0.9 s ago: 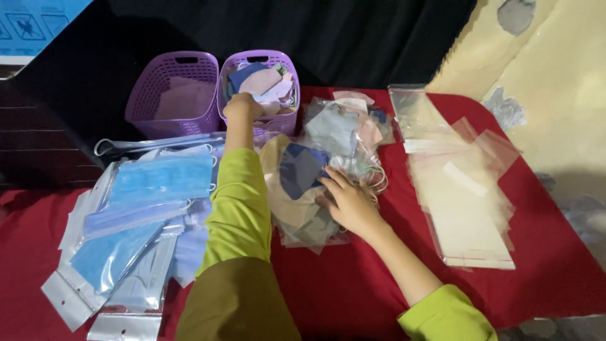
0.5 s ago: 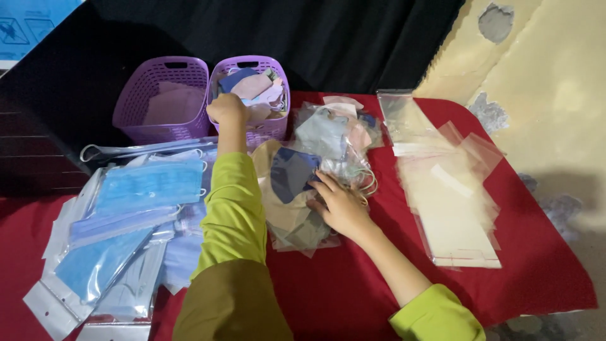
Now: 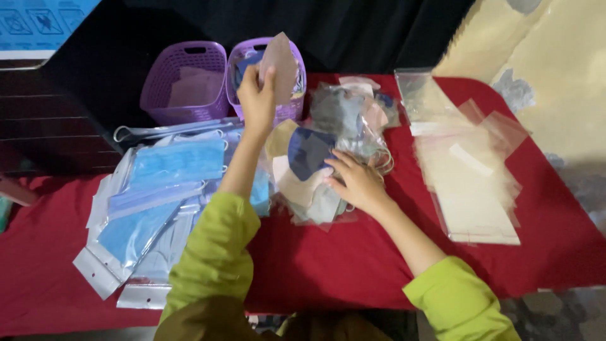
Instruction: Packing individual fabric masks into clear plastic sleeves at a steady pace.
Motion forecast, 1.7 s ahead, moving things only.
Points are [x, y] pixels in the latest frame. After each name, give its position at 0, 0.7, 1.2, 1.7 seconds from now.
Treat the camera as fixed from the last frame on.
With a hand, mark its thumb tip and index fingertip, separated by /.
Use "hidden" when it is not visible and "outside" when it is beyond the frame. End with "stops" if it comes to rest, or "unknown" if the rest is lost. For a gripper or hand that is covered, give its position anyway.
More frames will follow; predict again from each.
pale pink fabric mask: [278, 68] [318, 172] [316, 169] [301, 174]
clear plastic sleeve: hidden hidden [446, 160] [329, 170]
left hand: [274, 68]/[267, 71] [304, 170]/[315, 163] [301, 170]/[312, 162] [330, 189]/[305, 137]
right hand: [326, 182]/[329, 161] [445, 158]/[451, 155] [439, 151]/[440, 150] [330, 187]/[331, 188]

